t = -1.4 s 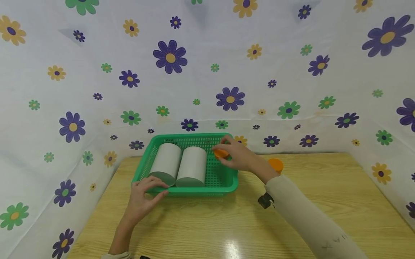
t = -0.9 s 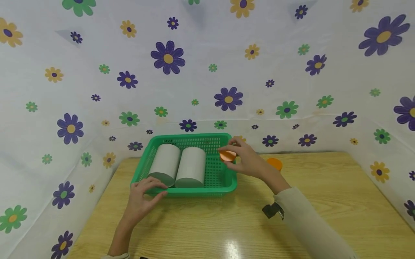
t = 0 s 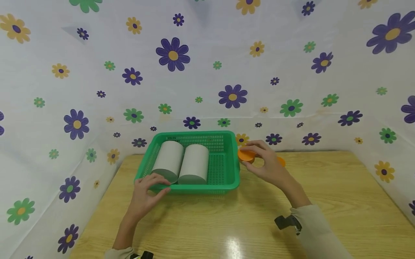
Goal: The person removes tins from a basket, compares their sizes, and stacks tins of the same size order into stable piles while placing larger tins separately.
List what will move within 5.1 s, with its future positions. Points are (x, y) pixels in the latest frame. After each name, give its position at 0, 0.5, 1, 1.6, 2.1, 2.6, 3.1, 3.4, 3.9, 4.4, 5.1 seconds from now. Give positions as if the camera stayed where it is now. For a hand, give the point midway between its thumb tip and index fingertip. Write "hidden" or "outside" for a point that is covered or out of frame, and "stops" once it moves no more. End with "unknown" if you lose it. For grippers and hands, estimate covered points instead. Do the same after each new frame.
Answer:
small orange tin: (246, 155) (259, 153) (273, 152) (279, 154) stops
right hand: (242, 156) (255, 155) (269, 152) (275, 154) (276, 155) (276, 156) (276, 157) (277, 155) (275, 152) (258, 157) (239, 164)

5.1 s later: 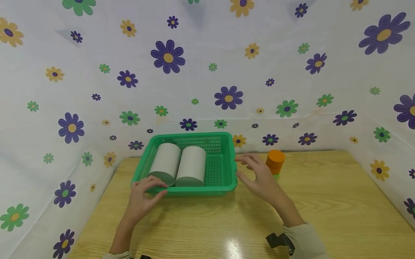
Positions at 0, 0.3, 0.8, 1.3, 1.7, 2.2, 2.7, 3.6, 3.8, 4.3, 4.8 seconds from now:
large white tin: (191, 167) (191, 167) (191, 167) (191, 167) (190, 166) (188, 167) (190, 165) (202, 153) (207, 151) (222, 150) (245, 148)
right hand: (236, 165) (225, 164) (208, 160) (199, 154) (195, 153) (191, 153) (193, 152) (205, 142) (209, 140) (225, 140) (252, 141)

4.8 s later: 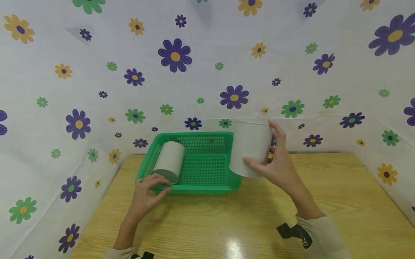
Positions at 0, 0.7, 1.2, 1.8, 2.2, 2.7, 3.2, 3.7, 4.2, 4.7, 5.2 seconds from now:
large white tin: (250, 148) (305, 147) (326, 148) (321, 159) (317, 162) (319, 161) stops
right hand: (258, 141) (314, 142) (332, 145) (323, 153) (318, 157) (320, 157) (319, 159) (323, 155) (328, 150) (306, 150) (275, 157)

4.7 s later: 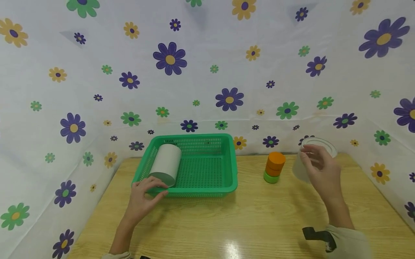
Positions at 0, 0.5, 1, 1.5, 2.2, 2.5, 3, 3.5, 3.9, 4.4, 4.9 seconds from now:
right hand: (300, 150) (271, 158) (250, 164) (229, 167) (198, 163) (189, 158) (178, 153) (174, 152) (171, 153) stops

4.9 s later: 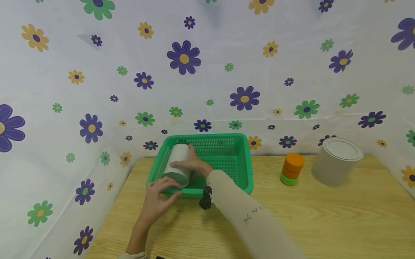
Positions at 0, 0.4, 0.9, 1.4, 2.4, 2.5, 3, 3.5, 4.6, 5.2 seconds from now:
large white tin: (178, 165) (180, 164) (183, 161) (188, 155) (204, 148) (205, 148) (218, 150) (238, 158) (296, 183) (329, 200)
right hand: (184, 153) (185, 153) (187, 150) (193, 144) (209, 139) (210, 139) (224, 141) (246, 150) (305, 179) (335, 194)

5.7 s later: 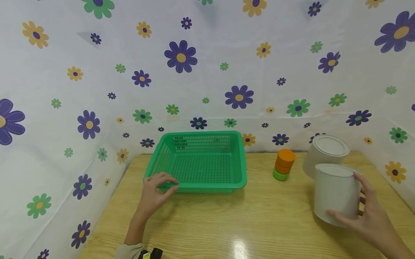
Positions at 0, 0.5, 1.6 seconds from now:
large white tin: (337, 195) (345, 194) (343, 191)
right hand: (339, 192) (350, 191) (347, 190)

